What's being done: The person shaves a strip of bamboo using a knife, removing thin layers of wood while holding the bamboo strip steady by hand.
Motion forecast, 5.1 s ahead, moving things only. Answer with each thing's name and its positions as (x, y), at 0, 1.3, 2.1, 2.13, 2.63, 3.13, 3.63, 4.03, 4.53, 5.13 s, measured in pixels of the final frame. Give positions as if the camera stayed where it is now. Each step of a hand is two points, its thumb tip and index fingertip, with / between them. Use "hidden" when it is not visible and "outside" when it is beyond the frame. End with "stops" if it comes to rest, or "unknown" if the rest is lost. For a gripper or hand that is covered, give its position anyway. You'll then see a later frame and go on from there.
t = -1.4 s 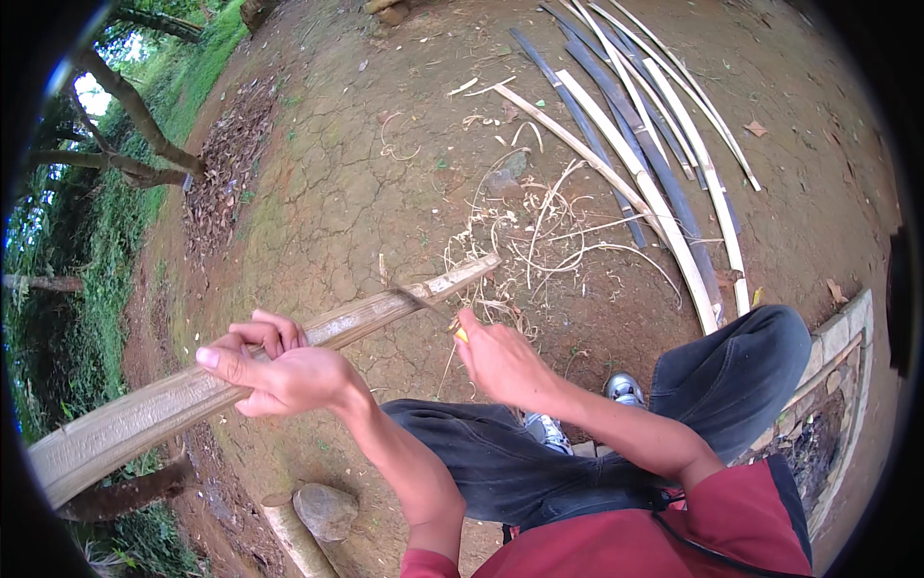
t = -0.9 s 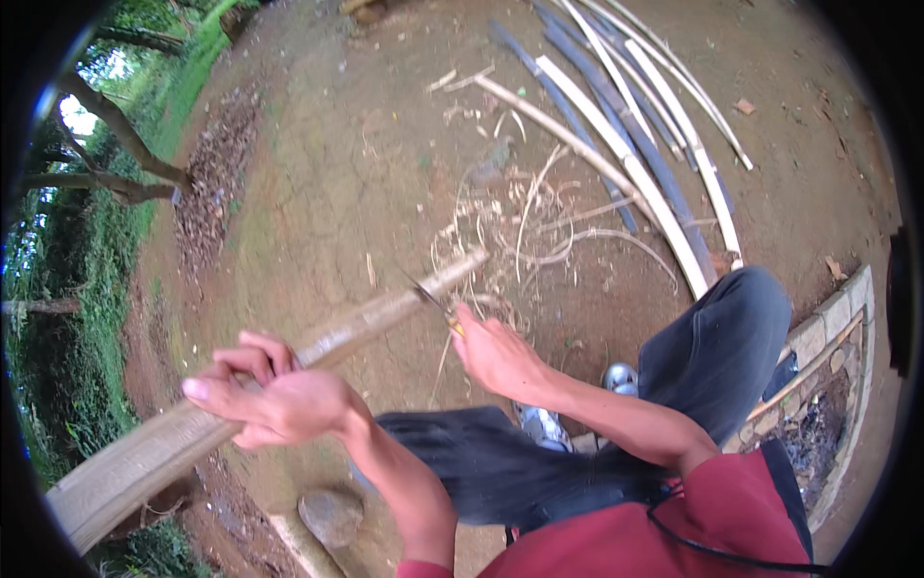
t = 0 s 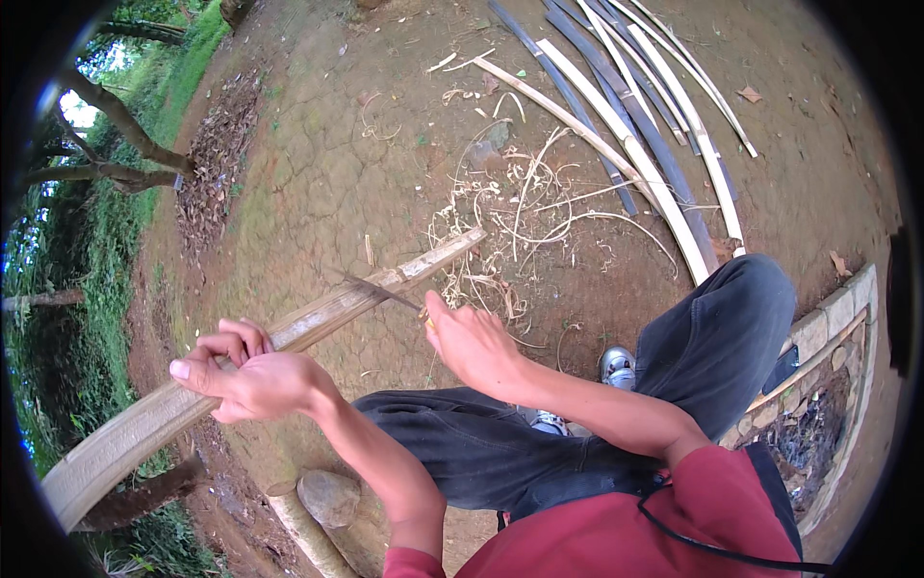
wide pale bamboo strip: (296, 331) (317, 330) (320, 330) (321, 333) (312, 310) (317, 307) (317, 322) (303, 312) (304, 319) (307, 338)
knife with yellow handle: (401, 301) (426, 285) (391, 287) (381, 291) (447, 267) (427, 280) (453, 265) (442, 265) (449, 267) (449, 256)
left hand: (167, 366)/(229, 368) (181, 365)/(242, 374) (179, 370)/(245, 380) (179, 369)/(249, 379) (164, 342)/(228, 348) (182, 345)/(238, 369) (184, 360)/(238, 381) (185, 347)/(231, 373) (184, 354)/(226, 372) (262, 338)/(278, 314)
right hand: (437, 327)/(445, 312) (459, 310)/(461, 299) (456, 320)/(447, 303) (454, 325)/(444, 307) (458, 291)/(468, 282) (456, 304)/(457, 298) (482, 288)/(481, 280) (464, 287)/(468, 284) (478, 291)/(473, 287) (464, 291)/(472, 292)

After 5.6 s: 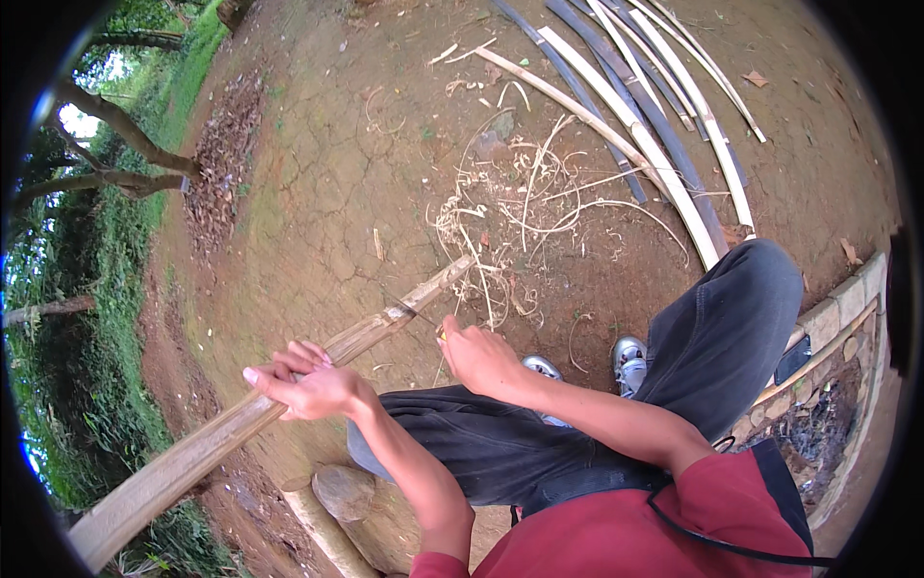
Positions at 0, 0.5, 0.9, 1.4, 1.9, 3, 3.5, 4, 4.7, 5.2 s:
wide pale bamboo strip: (332, 354) (328, 335) (325, 331) (316, 329) (318, 332) (318, 331) (312, 331) (309, 330) (314, 318) (308, 329)
knife with yellow handle: (424, 319) (449, 285) (455, 283) (454, 274) (463, 277) (474, 272) (435, 292) (437, 297) (478, 269) (436, 293)
left hand: (244, 373)/(291, 387) (242, 359)/(285, 371) (238, 357)/(273, 369) (230, 357)/(269, 365) (233, 357)/(267, 365) (229, 355)/(266, 366) (230, 355)/(262, 362) (226, 350)/(260, 360) (229, 339)/(267, 351) (229, 348)/(265, 359)
right hand: (450, 345)/(457, 331) (474, 307)/(475, 301) (479, 293)/(479, 289) (478, 285)/(481, 278) (483, 292)/(483, 289) (494, 286)/(498, 280) (464, 307)/(466, 298) (459, 310)/(461, 304) (496, 283)/(497, 279) (451, 301)/(456, 296)

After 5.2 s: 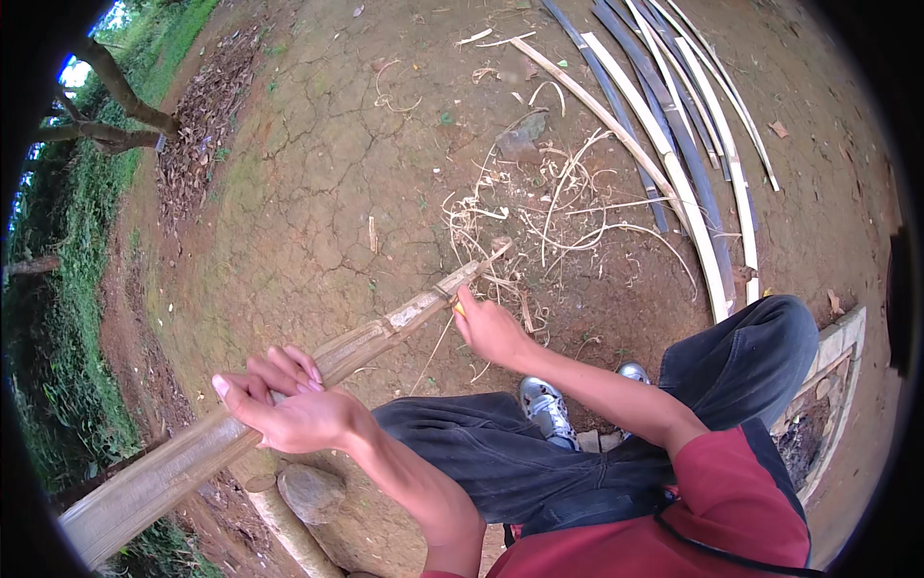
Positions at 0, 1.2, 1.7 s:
wide pale bamboo strip: (329, 363) (347, 358) (332, 362)
knife with yellow handle: (448, 299) (501, 275) (480, 279)
right hand: (465, 311)/(469, 305) (516, 296)/(516, 291) (490, 297)/(495, 294)

